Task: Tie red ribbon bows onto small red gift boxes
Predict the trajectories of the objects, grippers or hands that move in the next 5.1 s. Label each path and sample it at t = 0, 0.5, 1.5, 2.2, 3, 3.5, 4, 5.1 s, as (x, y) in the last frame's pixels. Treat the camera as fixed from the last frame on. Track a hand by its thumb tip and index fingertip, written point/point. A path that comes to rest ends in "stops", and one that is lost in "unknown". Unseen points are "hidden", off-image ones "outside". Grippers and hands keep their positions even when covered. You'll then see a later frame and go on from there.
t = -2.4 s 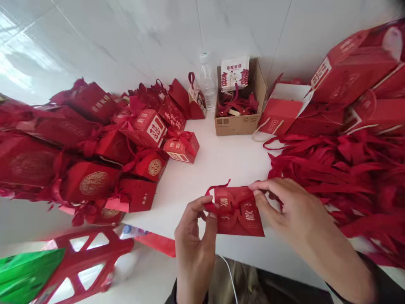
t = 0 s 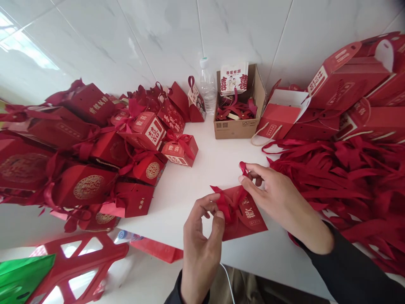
small red gift box with gold characters: (240, 214) (241, 215) (241, 215) (241, 214) (240, 215) (241, 221) stops
left hand: (217, 209)/(220, 199) (218, 208)/(222, 202) (218, 209)/(221, 201) (222, 215)/(222, 198) (217, 210)/(225, 206) (221, 213)/(226, 210) (214, 208)/(223, 202) (220, 201)/(224, 203)
right hand: (241, 176)/(240, 177) (237, 177)/(239, 175) (247, 168)/(244, 162) (248, 194)/(247, 178) (239, 188)/(235, 184) (257, 205)/(258, 210) (251, 211)/(249, 214) (236, 203)/(228, 202)

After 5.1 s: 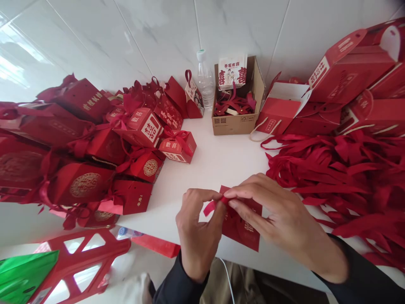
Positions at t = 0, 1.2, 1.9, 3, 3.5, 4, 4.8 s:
red satin ribbon: (225, 200) (232, 203) (229, 208) (233, 207) (231, 211) (236, 209) (236, 211)
left hand: (218, 197)/(221, 200) (229, 200)/(239, 203) (237, 214)/(241, 217) (226, 195)/(239, 197) (234, 211)/(236, 200) (223, 210)/(236, 207) (222, 213)/(232, 219)
right hand: (233, 199)/(225, 198) (245, 212)/(231, 208) (236, 208)/(219, 205) (242, 206)/(229, 195) (246, 205)/(225, 183) (245, 209)/(229, 198) (239, 200)/(230, 190)

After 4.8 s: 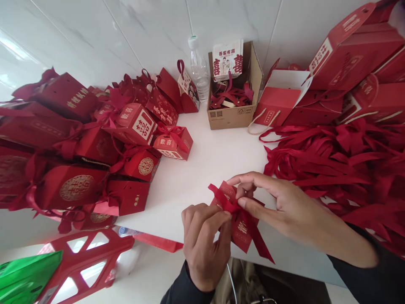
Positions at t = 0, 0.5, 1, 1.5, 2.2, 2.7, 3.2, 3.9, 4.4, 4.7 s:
red satin ribbon: (234, 209) (229, 209) (230, 212) (229, 216) stops
left hand: (219, 211)/(229, 218) (218, 225)/(224, 219) (216, 229)/(228, 235) (216, 233)/(220, 229) (211, 234)/(222, 244) (218, 236)/(221, 230) (214, 231)/(223, 239) (224, 232)/(224, 236) (218, 231)/(224, 251) (201, 222)/(191, 200)
right hand: (237, 197)/(228, 187) (241, 191)/(233, 188) (243, 189)/(240, 193) (239, 186)/(236, 190) (236, 189)/(237, 194) (236, 188)/(236, 191) (238, 188)/(237, 194) (239, 189)/(236, 187) (238, 189)/(238, 194) (242, 191)/(237, 181)

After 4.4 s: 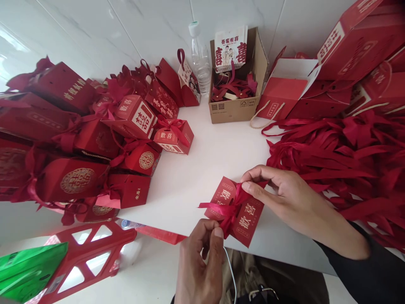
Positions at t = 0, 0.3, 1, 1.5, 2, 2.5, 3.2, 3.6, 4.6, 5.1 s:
left hand: (220, 223)/(225, 243) (202, 214)/(192, 193) (230, 237)/(240, 243) (206, 225)/(208, 227) (223, 220)/(225, 221) (223, 218)/(227, 226) (223, 224)/(226, 251) (229, 237)/(235, 254) (206, 234)/(211, 235) (229, 204)/(231, 203)
right hand: (240, 182)/(239, 187) (244, 184)/(239, 175) (236, 180)/(233, 177) (241, 184)/(243, 188) (239, 187)/(240, 192) (231, 185)/(237, 189) (232, 181)/(233, 189) (231, 181)/(233, 188) (235, 179)/(233, 183) (241, 220)/(246, 224)

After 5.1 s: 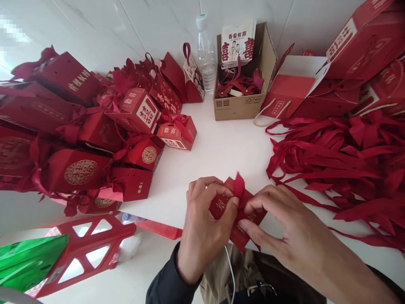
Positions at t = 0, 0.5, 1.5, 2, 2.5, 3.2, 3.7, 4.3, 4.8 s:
red satin ribbon: (238, 201) (233, 204) (230, 212) (231, 209) (231, 209) (233, 217) (233, 218) (235, 217) (237, 218)
left hand: (231, 199)/(234, 198) (221, 192)/(222, 198) (215, 226)/(221, 219) (219, 217)/(224, 226) (218, 212)/(221, 222) (224, 216)/(229, 226) (224, 214)/(230, 227) (224, 216)/(230, 225) (226, 217)/(232, 225)
right hand: (244, 215)/(248, 219) (247, 216)/(251, 227) (240, 206)/(245, 215) (237, 220)/(242, 233) (233, 218)/(241, 234) (242, 227)/(250, 246) (240, 233)/(244, 251) (242, 230)/(243, 241) (244, 223)/(245, 236)

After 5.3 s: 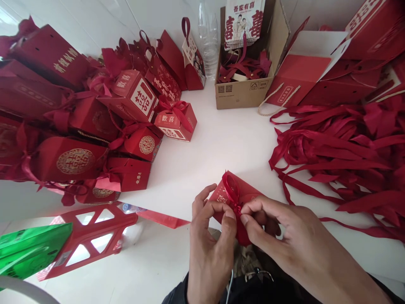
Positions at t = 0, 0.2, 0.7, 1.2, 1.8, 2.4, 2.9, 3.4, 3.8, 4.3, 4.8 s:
small red gift box with gold characters: (239, 207) (239, 206) (238, 206) (237, 206) (237, 206) (238, 206) (237, 206) (237, 205) (238, 204) (237, 200) (235, 199)
red satin ribbon: (237, 207) (237, 204) (237, 205) (236, 207) (236, 206) (235, 207) (235, 207) (232, 208) (237, 205) (234, 199) (235, 199)
left hand: (226, 209)/(233, 217) (230, 206)/(237, 215) (229, 205)/(234, 211) (219, 211)/(224, 209) (224, 212)/(232, 217) (222, 207)/(216, 195) (224, 217)/(223, 199) (221, 226)/(221, 203) (224, 220)/(226, 209) (230, 215)/(232, 223) (224, 211)/(233, 228)
right hand: (245, 216)/(242, 224) (245, 219)/(239, 225) (242, 213)/(245, 220) (244, 213)/(244, 213) (245, 209)/(245, 215) (244, 214)/(243, 219) (241, 210)/(241, 223) (241, 205)/(236, 209) (247, 190)/(242, 183) (224, 172)/(222, 165) (228, 165)/(229, 174)

